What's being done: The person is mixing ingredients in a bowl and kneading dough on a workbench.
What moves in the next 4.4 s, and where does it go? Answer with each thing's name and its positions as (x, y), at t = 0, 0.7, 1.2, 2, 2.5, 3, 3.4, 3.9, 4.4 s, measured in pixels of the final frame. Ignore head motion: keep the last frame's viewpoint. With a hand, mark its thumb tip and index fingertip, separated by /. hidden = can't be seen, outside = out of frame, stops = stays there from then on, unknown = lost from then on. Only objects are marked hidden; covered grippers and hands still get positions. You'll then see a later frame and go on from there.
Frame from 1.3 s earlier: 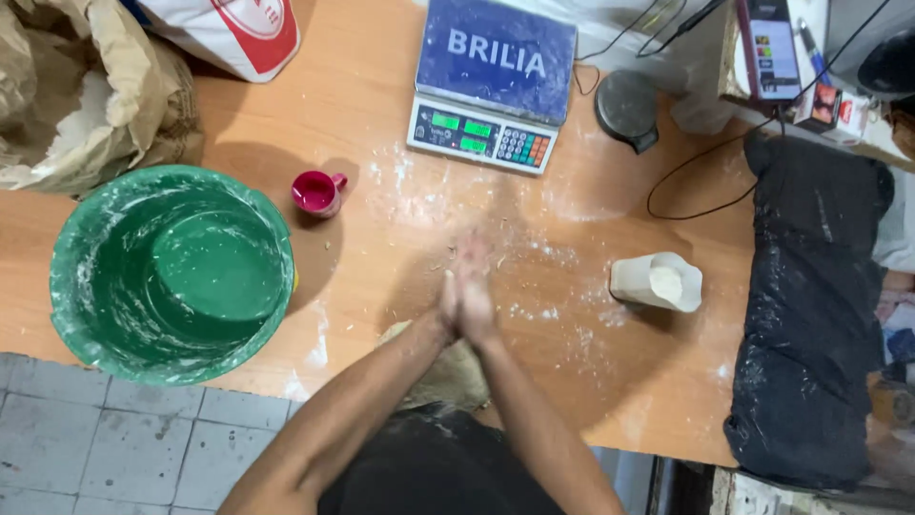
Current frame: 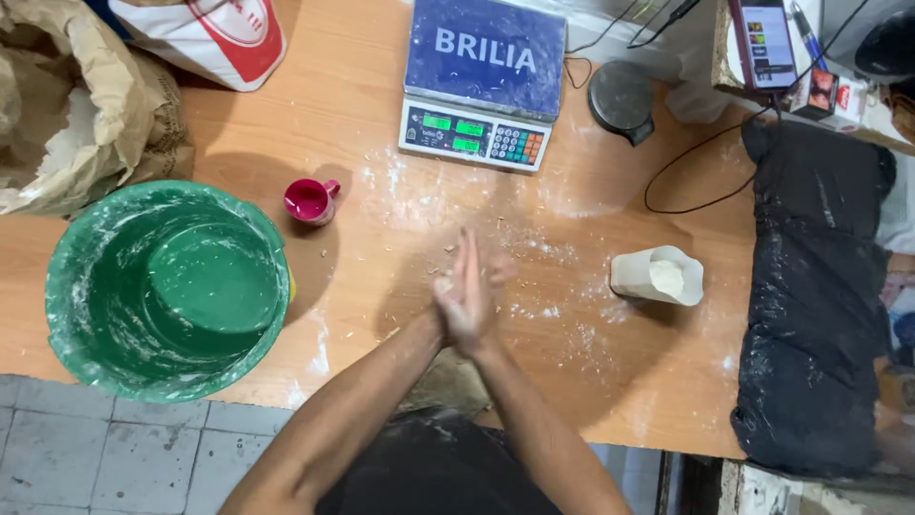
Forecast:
left hand: (454, 240)/(487, 248) (494, 300)/(497, 261) (477, 262)/(473, 234) (472, 267)/(478, 254) (453, 244)/(491, 225) (471, 283)/(506, 309) (477, 323)/(478, 296) (488, 330)/(483, 296) (472, 317)/(489, 308)
right hand: (443, 279)/(464, 235) (513, 238)/(490, 237) (510, 240)/(492, 219) (479, 260)/(478, 241) (503, 272)/(486, 247) (528, 275)/(461, 272) (501, 270)/(489, 270) (495, 274)/(487, 260) (514, 257)/(508, 246)

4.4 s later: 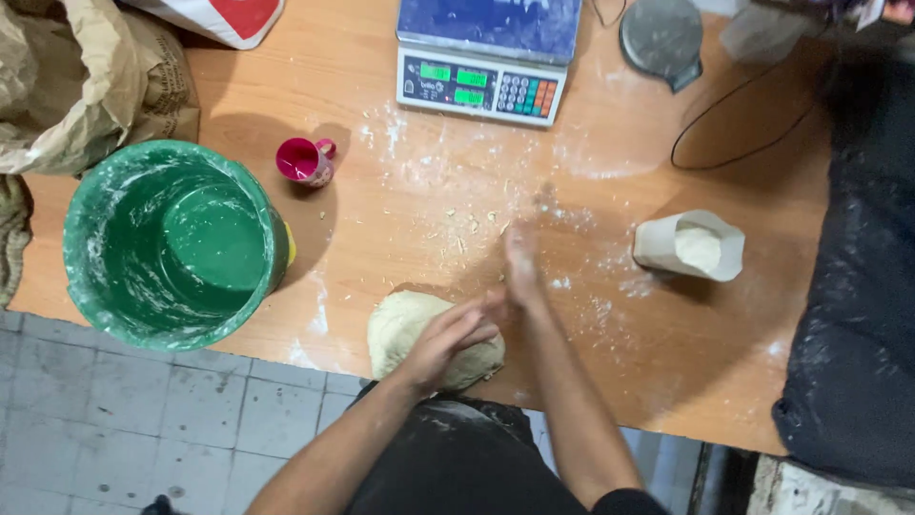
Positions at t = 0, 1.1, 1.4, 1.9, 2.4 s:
pale lump of dough: (433, 340) (490, 236) (497, 237) (498, 227) (465, 264)
left hand: (457, 305)/(482, 293) (419, 247)/(410, 232) (510, 165)/(503, 163) (526, 199)/(521, 185) (439, 214)/(455, 226)
right hand: (514, 236)/(513, 223) (514, 282)/(519, 268) (495, 239)/(520, 210) (521, 206)/(529, 187) (488, 271)/(503, 253)

